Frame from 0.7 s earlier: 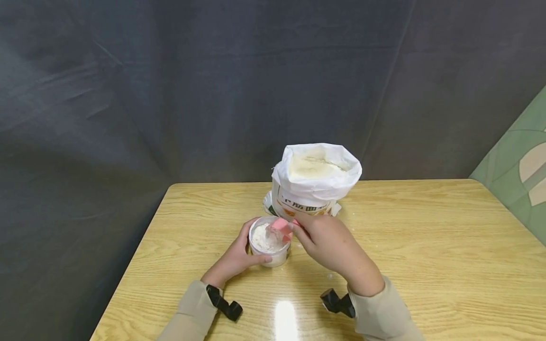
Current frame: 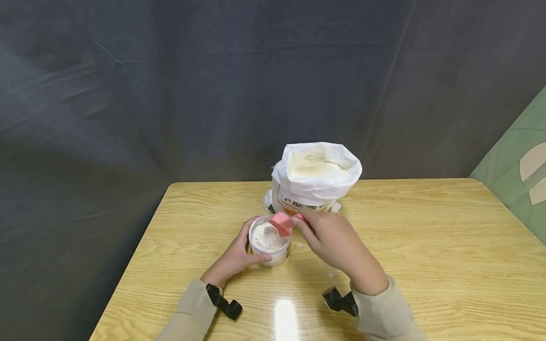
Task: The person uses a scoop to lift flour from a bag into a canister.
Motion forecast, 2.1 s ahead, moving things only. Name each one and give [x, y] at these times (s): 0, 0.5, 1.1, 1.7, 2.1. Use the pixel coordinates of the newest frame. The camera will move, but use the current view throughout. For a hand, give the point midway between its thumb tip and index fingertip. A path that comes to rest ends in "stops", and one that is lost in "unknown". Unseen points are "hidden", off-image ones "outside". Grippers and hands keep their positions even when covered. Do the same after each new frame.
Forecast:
pink plastic scoop: [284, 224] [291, 214] [317, 191] [344, 150] [330, 156]
right hand: [298, 220] [322, 214] [359, 189] [382, 149] [356, 150]

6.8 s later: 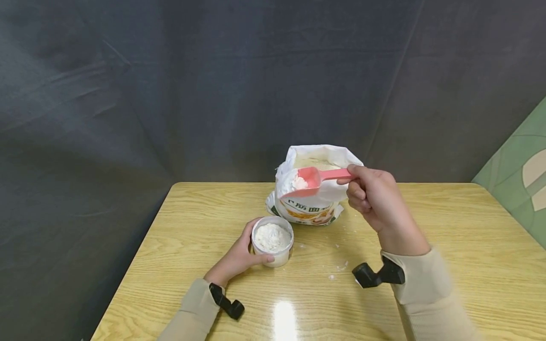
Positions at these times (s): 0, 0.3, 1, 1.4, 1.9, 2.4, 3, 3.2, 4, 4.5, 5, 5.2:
pink plastic scoop: [313, 179] [304, 195] [296, 212] [291, 220] [285, 224] [286, 224] [285, 227] [285, 227] [289, 226] [291, 223] [297, 216] [301, 211]
right hand: [351, 176] [341, 191] [332, 207] [321, 214] [311, 218] [311, 220] [306, 226] [307, 226] [310, 230] [317, 222] [326, 213] [332, 207]

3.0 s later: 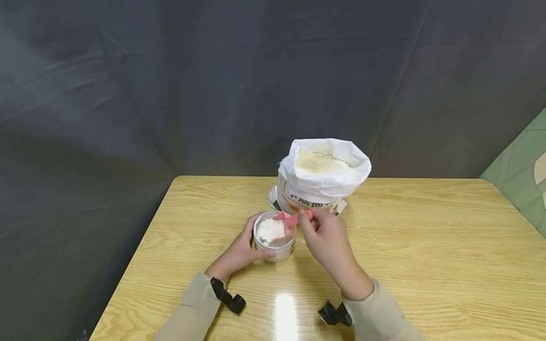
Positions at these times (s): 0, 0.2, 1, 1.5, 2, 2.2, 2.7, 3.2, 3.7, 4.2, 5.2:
pink plastic scoop: [288, 223] [287, 223] [292, 222] [293, 219] [300, 212] [304, 207] [314, 195] [330, 177] [330, 170] [333, 161] [314, 162]
right hand: [309, 222] [310, 223] [313, 227] [321, 219] [330, 209] [336, 203] [354, 194] [374, 184] [372, 186] [365, 165] [338, 161]

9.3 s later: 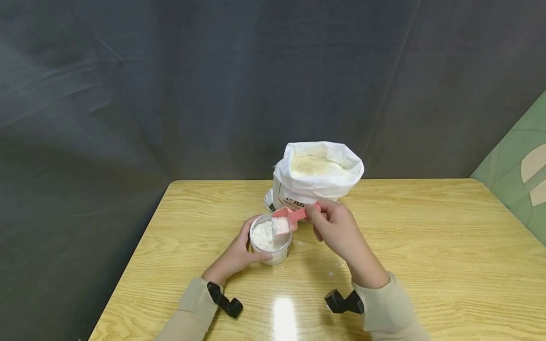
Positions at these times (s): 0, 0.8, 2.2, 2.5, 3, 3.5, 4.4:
pink plastic scoop: [291, 218] [283, 226] [286, 222] [292, 215] [304, 202] [327, 180] [332, 154]
right hand: [314, 215] [301, 227] [307, 222] [320, 212] [343, 198] [375, 181] [356, 148]

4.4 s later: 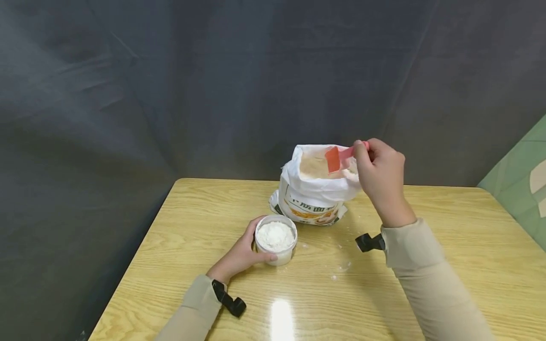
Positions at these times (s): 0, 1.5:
pink plastic scoop: [340, 157] [322, 165]
right hand: [366, 152] [339, 157]

